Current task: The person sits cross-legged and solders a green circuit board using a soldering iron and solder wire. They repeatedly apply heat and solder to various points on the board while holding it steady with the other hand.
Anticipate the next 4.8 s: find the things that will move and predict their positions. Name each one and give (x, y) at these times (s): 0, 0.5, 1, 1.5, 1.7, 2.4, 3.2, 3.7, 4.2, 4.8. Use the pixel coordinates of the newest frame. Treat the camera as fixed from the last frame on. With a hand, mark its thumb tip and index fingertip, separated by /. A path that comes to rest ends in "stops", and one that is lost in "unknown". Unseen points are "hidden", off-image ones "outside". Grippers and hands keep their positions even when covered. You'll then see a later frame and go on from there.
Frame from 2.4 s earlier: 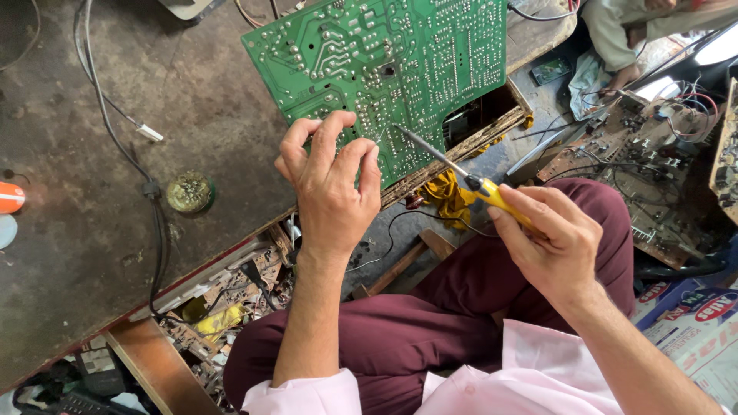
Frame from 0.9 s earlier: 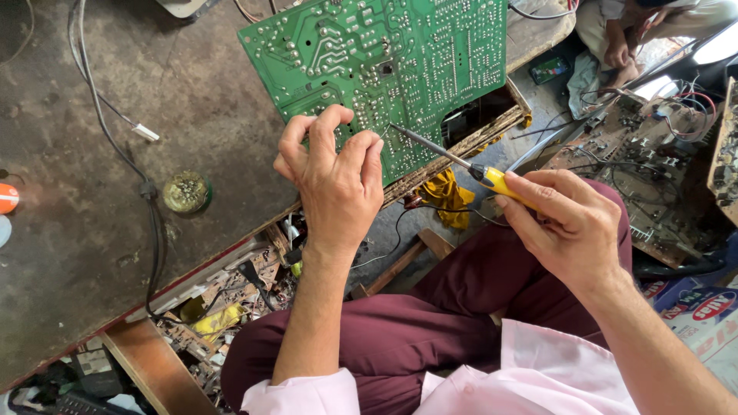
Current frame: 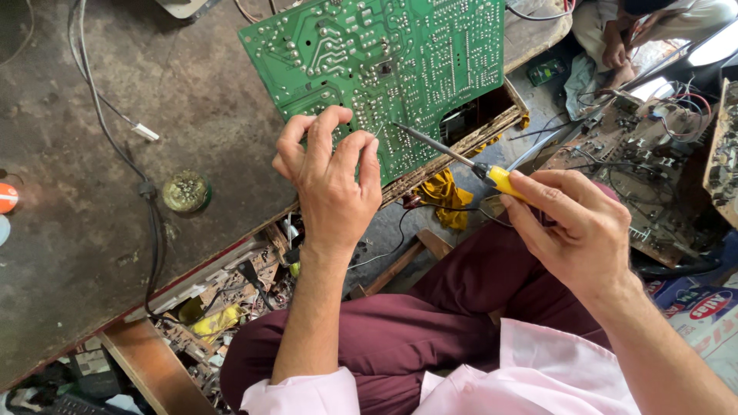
yellow-handled soldering iron: (489, 174) (501, 171) (472, 196) (468, 195) (467, 194) (469, 194) (468, 195) (512, 184) (500, 214) (517, 215)
thin solder wire: (379, 133) (378, 132) (386, 140) (383, 139) (383, 140) (384, 138) (384, 138) (374, 141) (461, 273) (485, 273)
left hand: (373, 144)/(370, 139) (373, 143)/(368, 140) (379, 151)/(377, 147) (379, 151)/(376, 149) (378, 151)/(375, 149) (378, 151)/(375, 147) (379, 151)/(374, 146) (366, 153)/(361, 149) (460, 282)/(454, 278) (493, 280)/(480, 269)
right hand: (510, 197)/(513, 176) (520, 192)/(529, 170) (487, 217)/(495, 197) (482, 214)/(489, 195) (481, 215)/(488, 195) (482, 215)/(490, 196) (481, 217)/(489, 197) (520, 206)/(531, 184) (485, 266)/(487, 236) (496, 269)/(500, 236)

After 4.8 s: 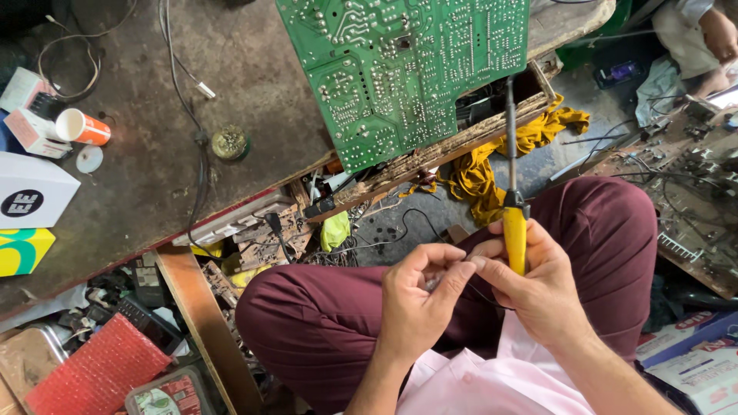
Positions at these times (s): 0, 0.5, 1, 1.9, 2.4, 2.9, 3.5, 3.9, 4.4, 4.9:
yellow-handled soldering iron: (513, 210) (534, 191) (547, 148) (495, 146) (483, 138) stops
thin solder wire: (468, 261) (469, 248) (379, 90) (379, 107) (377, 101) stops
left hand: (470, 265)/(461, 255) (467, 253)/(459, 244) (369, 99)/(362, 93) (371, 117)/(362, 111) (371, 114)/(363, 108) unknown
right hand: (482, 259)/(494, 229) (489, 239)/(510, 210) (549, 180)/(573, 150) (505, 165)/(522, 147) (496, 158)/(511, 139) (493, 160)/(508, 141) (491, 162)/(506, 143) (491, 163)/(507, 143) (498, 162)/(515, 143) (493, 161)/(509, 142)

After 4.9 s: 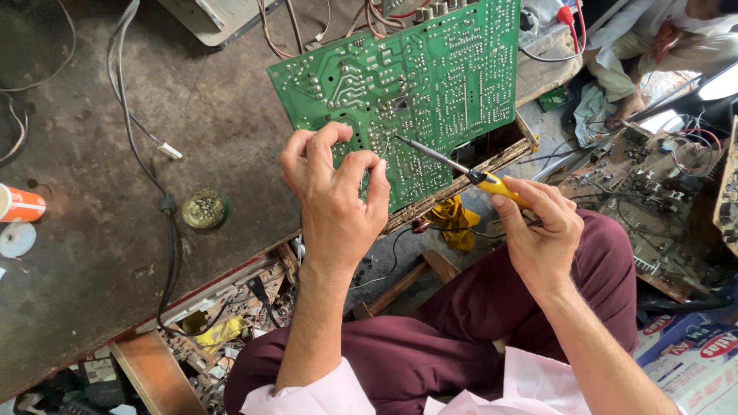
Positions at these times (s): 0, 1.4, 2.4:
yellow-handled soldering iron: (483, 180) (496, 180) (507, 182)
thin solder wire: (386, 153) (385, 156) (371, 150)
left hand: (381, 165)/(373, 163) (379, 171)/(371, 168) (367, 160)/(360, 157)
right hand: (496, 198)/(510, 180) (510, 199)/(524, 180) (519, 200)/(534, 181)

